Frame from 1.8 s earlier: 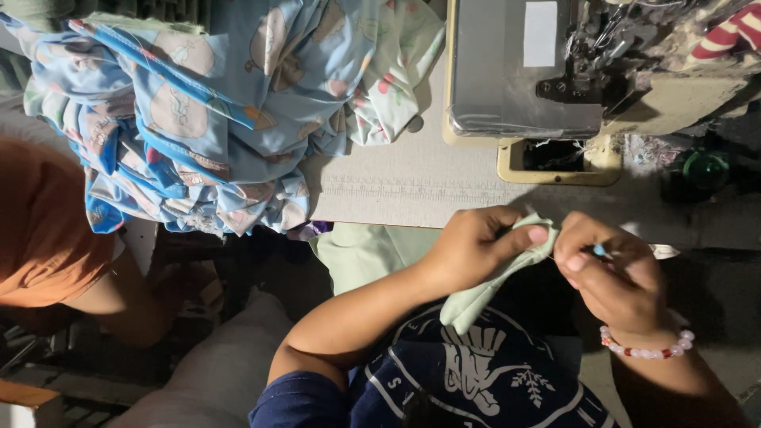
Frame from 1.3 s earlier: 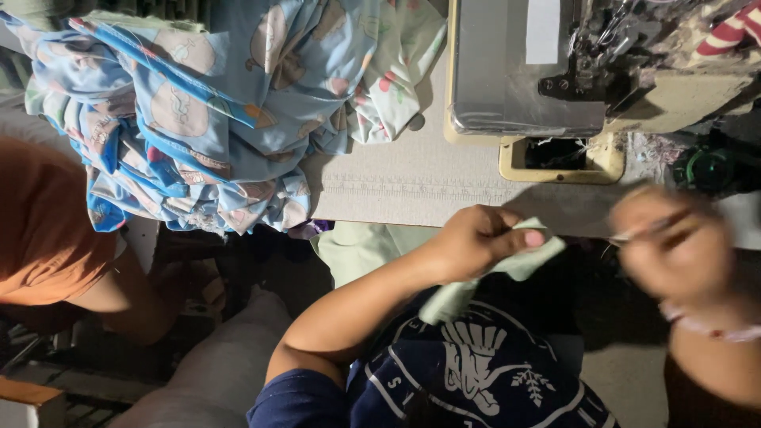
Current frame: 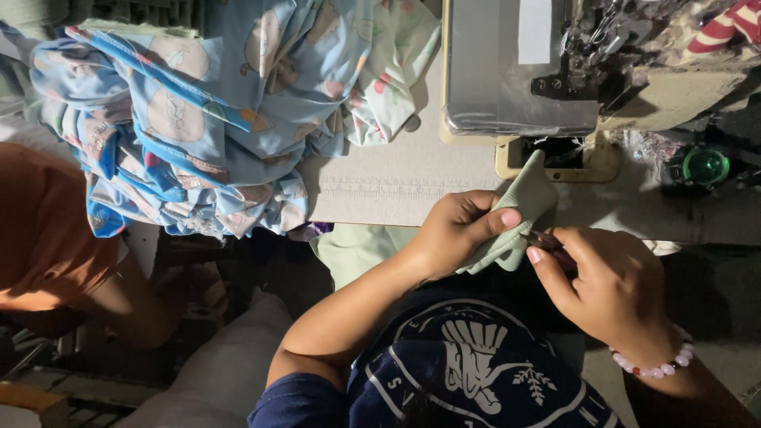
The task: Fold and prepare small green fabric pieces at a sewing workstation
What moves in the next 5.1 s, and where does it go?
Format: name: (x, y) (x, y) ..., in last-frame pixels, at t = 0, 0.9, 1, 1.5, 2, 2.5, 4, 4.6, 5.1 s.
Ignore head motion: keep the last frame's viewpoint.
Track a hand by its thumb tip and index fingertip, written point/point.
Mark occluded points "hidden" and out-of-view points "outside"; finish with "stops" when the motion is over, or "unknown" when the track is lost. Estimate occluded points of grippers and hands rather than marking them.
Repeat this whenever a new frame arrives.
light green ribbed fabric piece: (521, 212) (512, 201) (514, 204) (521, 222) (515, 210) (499, 277) (531, 237) (533, 217) (526, 210)
small thread snips: (547, 243) (573, 254) (566, 249) (633, 267) (567, 251) (559, 295) (607, 242) (580, 243) (562, 236)
left hand: (516, 215)/(498, 236) (519, 208)/(501, 225) (526, 215)/(500, 232) (529, 219)/(525, 223) (523, 207)/(500, 226) (538, 234)/(537, 249) (517, 228)/(511, 242) (520, 215)/(530, 218) (518, 226)/(524, 223)
right hand: (538, 250)/(552, 240) (536, 249)/(539, 235) (533, 244)/(535, 235) (591, 266)/(587, 270) (538, 242)/(536, 244) (527, 282)/(529, 287) (576, 227)/(578, 240) (567, 247)/(576, 234) (550, 243)/(565, 238)

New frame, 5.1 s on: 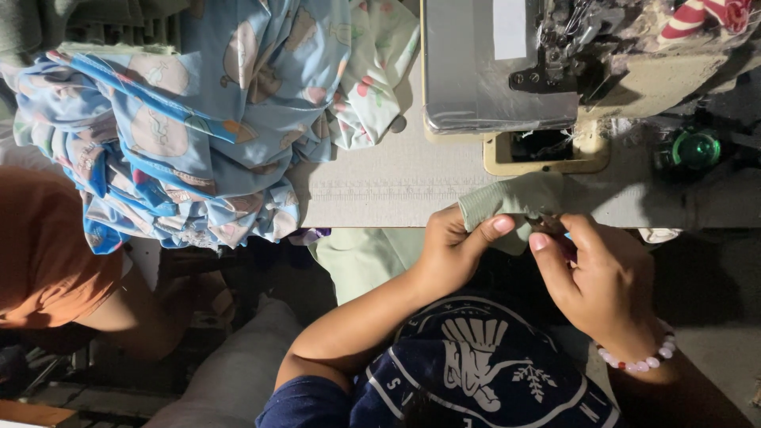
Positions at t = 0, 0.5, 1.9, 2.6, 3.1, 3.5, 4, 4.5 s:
light green ribbed fabric piece: (514, 204) (517, 211) (515, 218) (506, 224) (471, 225) (492, 231) (485, 243) (393, 263)
small thread snips: (552, 228) (560, 237) hidden (583, 242) (712, 201) (537, 253) (546, 240) (477, 249)
left hand: (506, 221)/(512, 217) (515, 233)/(513, 232) (508, 225)/(508, 216) (520, 233)/(510, 231) (479, 219)/(475, 223) (522, 244)/(514, 229) (461, 255)/(444, 258) (320, 274)/(331, 257)
right hand: (540, 236)/(555, 230) (540, 235)/(545, 227) (557, 263)/(560, 260) (544, 243)/(543, 249) (654, 186)/(660, 177) (488, 262)/(534, 251) (508, 256)/(532, 215) (478, 254)/(461, 243)

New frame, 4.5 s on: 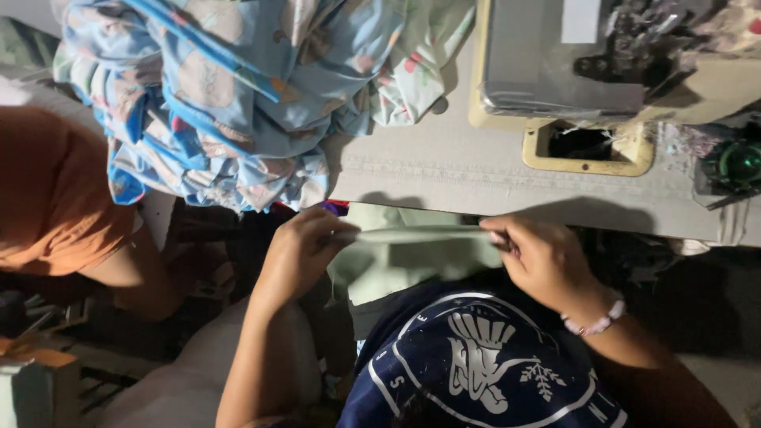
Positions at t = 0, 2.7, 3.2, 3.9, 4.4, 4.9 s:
light green ribbed fabric piece: (419, 247) (431, 144) (422, 120) (409, 115) (408, 128) (408, 128)
light green ribbed fabric piece: hidden (438, 249) (438, 249) (438, 249) (538, 215) (534, 199)
small thread snips: (504, 243) hidden hidden (612, 236) (627, 207) (556, 225)
left hand: (344, 249)/(357, 234) (398, 155)/(401, 148) (458, 191)/(447, 183) (430, 170)/(434, 163) (519, 208)/(505, 223) (528, 189)/(511, 213)

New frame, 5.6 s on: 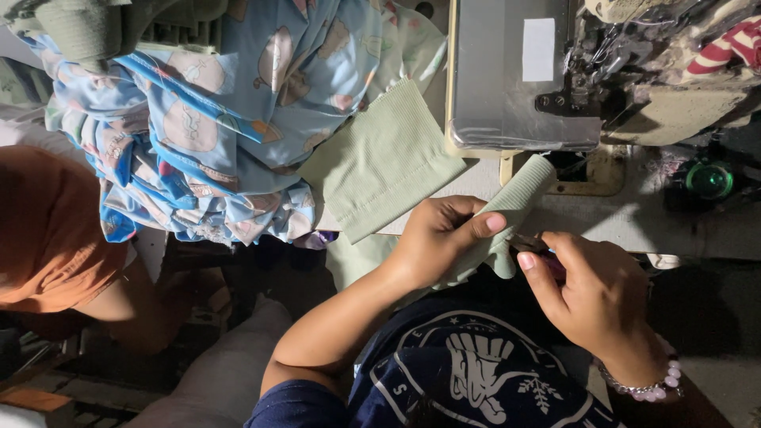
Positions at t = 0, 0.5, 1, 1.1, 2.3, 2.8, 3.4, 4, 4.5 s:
light green ribbed fabric piece: (505, 220) (517, 235) (522, 240) (523, 235) (518, 224) (525, 224) (495, 272) (506, 262) (534, 249)
small thread snips: (533, 246) (541, 258) (586, 247) (597, 244) (619, 286) (585, 243) (579, 278) (665, 220) (607, 240)
left hand: (501, 219)/(490, 239) (516, 226)/(506, 238) (523, 236)/(515, 239) (520, 223)/(511, 237) (511, 201)/(496, 220) (526, 224)/(512, 231) (535, 246)/(513, 258) (528, 239)/(494, 252) (522, 251)/(511, 261)
right hand: (527, 257)/(540, 242) (543, 263)/(546, 249) (546, 248)/(558, 255) (555, 247)/(569, 233) (570, 286)/(590, 272) (555, 247)/(552, 256) (556, 275)/(560, 283) (603, 222)/(599, 218) (568, 236)/(573, 240)

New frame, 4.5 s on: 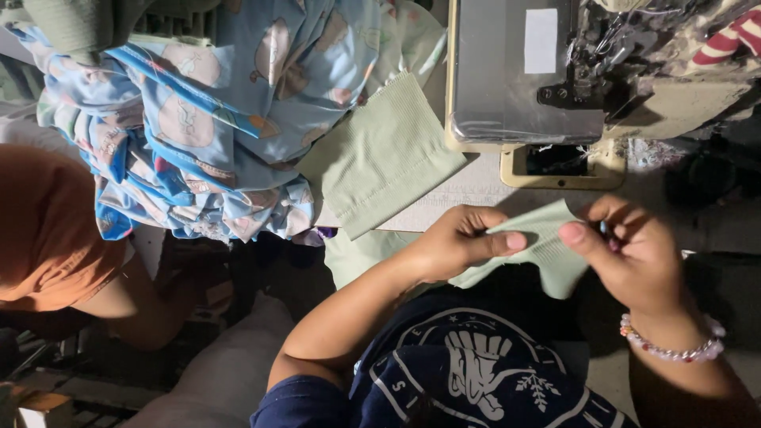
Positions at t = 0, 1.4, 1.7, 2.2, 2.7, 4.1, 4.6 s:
light green ribbed fabric piece: (535, 244) (517, 226) (520, 242) (521, 218) (502, 227) (506, 240) (506, 213)
small thread snips: (609, 234) (561, 245) (566, 252) (576, 256) (669, 280) (544, 241) (580, 264)
left hand: (523, 247)/(512, 257) (518, 223)/(502, 242) (526, 228)/(512, 242) (523, 220)/(497, 238) (508, 207)/(489, 225) (520, 219)/(505, 238) (513, 210)/(491, 233)
right hand: (569, 231)/(574, 234) (545, 249)/(567, 234) (545, 265)/(562, 250) (543, 244)/(545, 232) (632, 283)/(629, 287) (532, 252)/(548, 238) (540, 253)/(541, 240)

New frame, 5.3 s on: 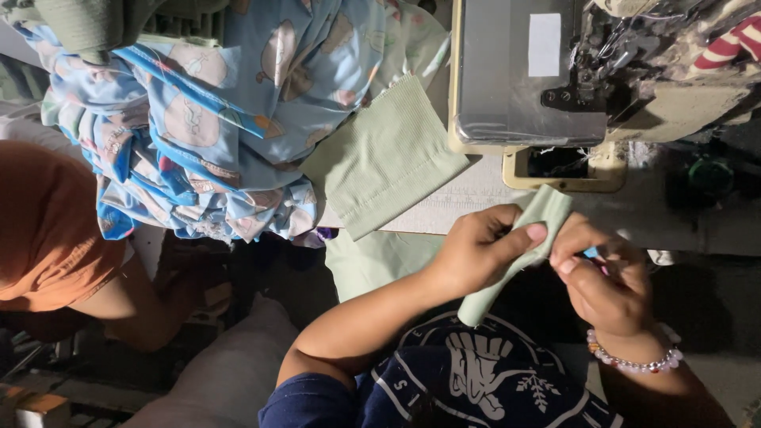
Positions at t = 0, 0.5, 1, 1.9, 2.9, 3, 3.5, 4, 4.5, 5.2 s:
light green ribbed fabric piece: (521, 256) (506, 248) (551, 232) (515, 226) (543, 259) (524, 242) (511, 197) (512, 254) (518, 267) (568, 234)
small thread snips: (594, 258) (694, 218) (653, 211) (552, 244) (575, 275) (573, 272) (562, 253) (574, 271) hidden hidden
left hand: (539, 232)/(526, 248) (520, 235)/(500, 248) (522, 246)/(504, 257) (511, 222)/(501, 241) (544, 228)/(532, 246) (518, 204)/(508, 223) (525, 216)/(502, 231) (533, 220)/(520, 242) (552, 230)/(528, 255) (588, 210)/(563, 230)
right hand: (562, 266)/(554, 270) (644, 240)/(635, 233) (605, 205)/(645, 209) (544, 255)/(557, 241) (563, 294)/(577, 298) (593, 331)/(602, 314) (528, 249)/(532, 246) (544, 272)/(543, 276) (565, 298)/(563, 290) (624, 261)/(623, 253)

